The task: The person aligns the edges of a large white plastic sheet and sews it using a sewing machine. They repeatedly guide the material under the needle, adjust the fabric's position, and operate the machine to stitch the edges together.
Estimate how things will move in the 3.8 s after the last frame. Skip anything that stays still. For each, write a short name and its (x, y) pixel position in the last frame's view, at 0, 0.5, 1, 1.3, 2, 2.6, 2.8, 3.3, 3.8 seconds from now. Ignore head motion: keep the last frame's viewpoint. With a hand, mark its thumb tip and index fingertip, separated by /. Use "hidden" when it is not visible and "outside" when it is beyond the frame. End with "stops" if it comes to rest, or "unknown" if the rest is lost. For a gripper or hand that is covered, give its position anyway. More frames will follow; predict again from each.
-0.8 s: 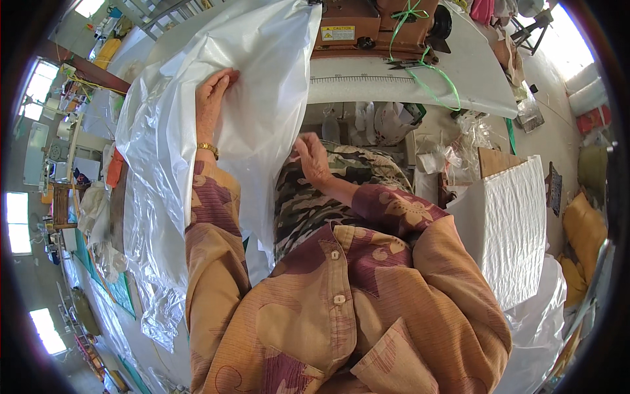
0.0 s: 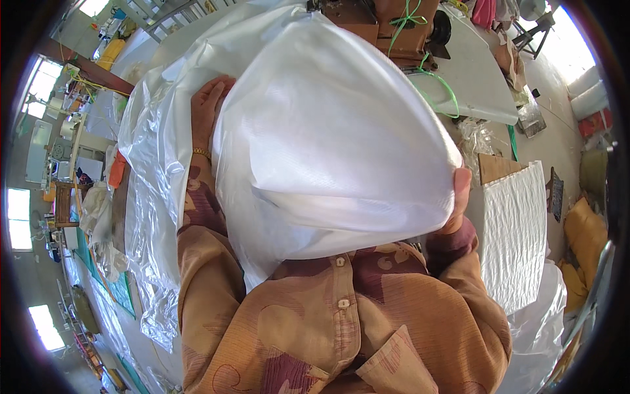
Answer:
large white plastic sheet with clear liner: (285, 133) (267, 117) (265, 114) (260, 119) (260, 110) (251, 125) (249, 136) (246, 150) (253, 149)
left hand: (222, 83)/(229, 78) (237, 96)/(234, 83) (240, 138)/(238, 130) (223, 125)/(222, 119) (274, 154)/(257, 147) (268, 164)/(258, 166) (275, 170)/(261, 175) (314, 184)/(303, 182) (298, 174)/(297, 177)
right hand: (414, 154)/(387, 137) (359, 124)/(360, 110) (294, 150)/(291, 155) (339, 150)/(337, 148) (242, 191)/(248, 190) (327, 172)/(339, 163) (328, 209)/(341, 197) (290, 238)/(305, 226) (295, 246)/(299, 238)

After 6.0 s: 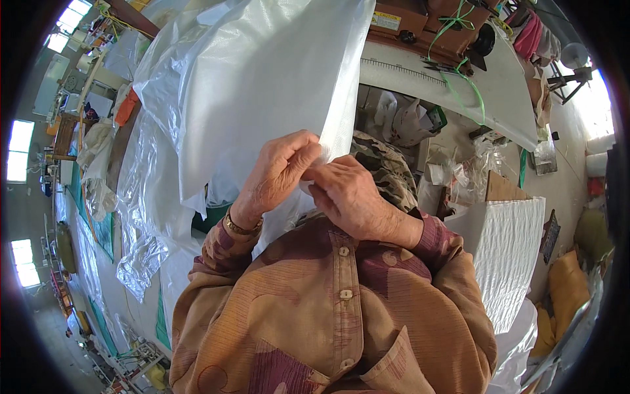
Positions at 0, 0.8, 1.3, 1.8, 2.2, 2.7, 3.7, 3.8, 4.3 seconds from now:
large white plastic sheet with clear liner: (251, 98) (223, 69) (245, 108) (244, 115) (241, 111) (239, 106) (263, 49) (263, 49) (261, 36)
left hand: (315, 149)/(315, 149) (288, 140)/(282, 139) (325, 146)/(325, 150) (322, 162)/(315, 147) (311, 155)/(310, 130) (308, 140)/(315, 129) (331, 121)/(337, 118) (330, 115)/(336, 112) (351, 45)/(353, 39)
right hand: (312, 192)/(309, 181) (230, 129)/(227, 117) (337, 132)/(326, 124) (338, 145)/(332, 142) (331, 125)/(320, 119) (336, 87)/(347, 68) (354, 33)/(358, 23) (354, 33)/(358, 23) (366, 24)/(363, 8)

